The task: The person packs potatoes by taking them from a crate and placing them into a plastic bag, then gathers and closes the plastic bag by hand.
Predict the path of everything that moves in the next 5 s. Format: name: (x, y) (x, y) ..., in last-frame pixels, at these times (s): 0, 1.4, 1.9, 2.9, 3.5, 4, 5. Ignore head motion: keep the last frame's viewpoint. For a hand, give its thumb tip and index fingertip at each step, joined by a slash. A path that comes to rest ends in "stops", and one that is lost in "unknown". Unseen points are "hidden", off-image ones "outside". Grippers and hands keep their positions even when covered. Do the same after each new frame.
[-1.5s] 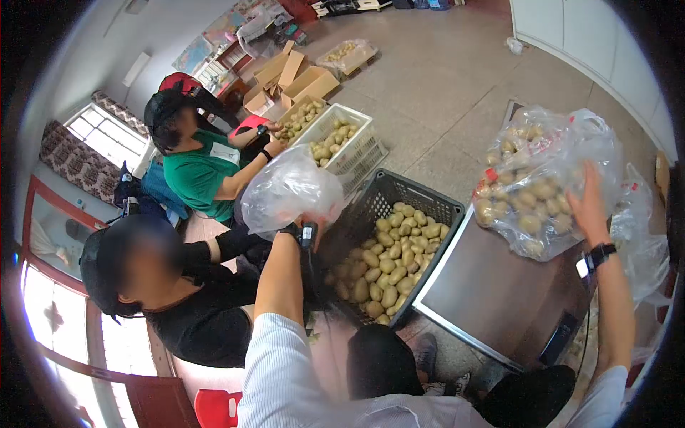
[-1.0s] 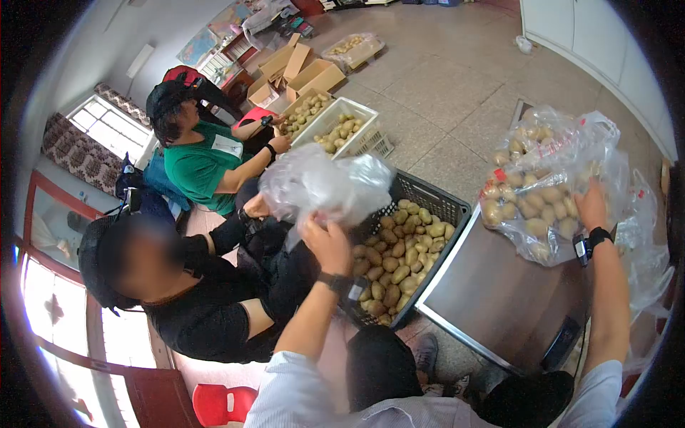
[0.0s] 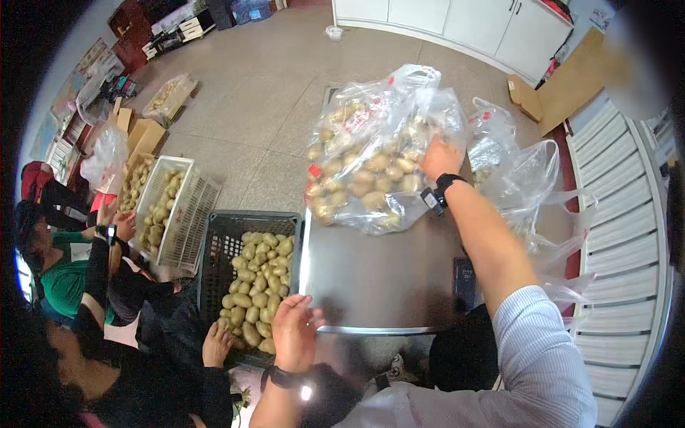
clear plastic bag of potatoes: (383, 155) (390, 150) (386, 154) (391, 161) (398, 167) (390, 172) (414, 331)
left hand: (300, 304)/(300, 297) (316, 294)/(313, 287) (322, 289)/(319, 283) (380, 191)/(388, 194) (424, 270)/(432, 274) (415, 304)/(425, 313) outside
right hand: (420, 157)/(438, 141) (389, 223)/(397, 199) (406, 202)/(407, 200) (471, 272)/(469, 270) (439, 134)/(446, 107) (412, 204)/(416, 201) (409, 338)/(405, 322)

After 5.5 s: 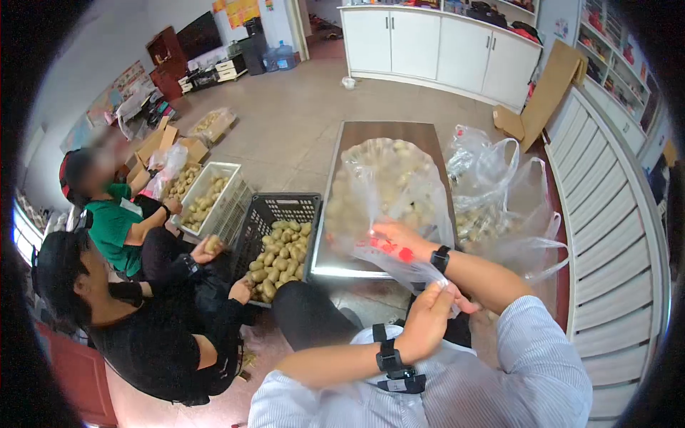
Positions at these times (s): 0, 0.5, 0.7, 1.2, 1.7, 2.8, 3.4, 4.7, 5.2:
clear plastic bag of potatoes: (387, 201) (404, 196) (405, 196) (399, 201) (380, 203) (367, 203) (367, 200) stops
left hand: (452, 286)/(460, 299) (437, 286)/(446, 291) (440, 288)/(450, 296) (455, 291)/(463, 305) (358, 254)/(367, 260) (348, 241)/(348, 235) (345, 238)/(336, 230) (329, 223)/(324, 211) (333, 232)/(329, 225)
right hand: (373, 235)/(372, 239) (351, 245)/(348, 244) (349, 250)/(347, 245) (356, 264)/(348, 253) (401, 185)/(404, 191) (397, 187)/(398, 175) (411, 151)/(410, 142) (398, 202)/(403, 185) (378, 169)/(379, 167)

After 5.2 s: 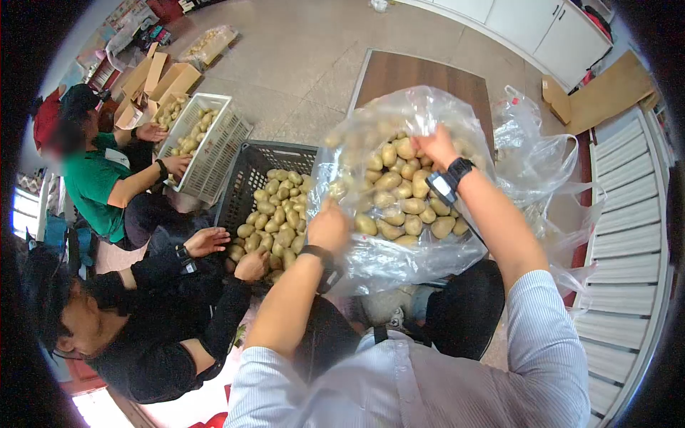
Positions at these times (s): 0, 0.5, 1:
left hand: (343, 224)/(339, 210) (349, 200)/(326, 186) (374, 240)/(362, 233)
right hand: (417, 137)/(419, 135) (424, 138)/(440, 123) (345, 183)/(343, 189)

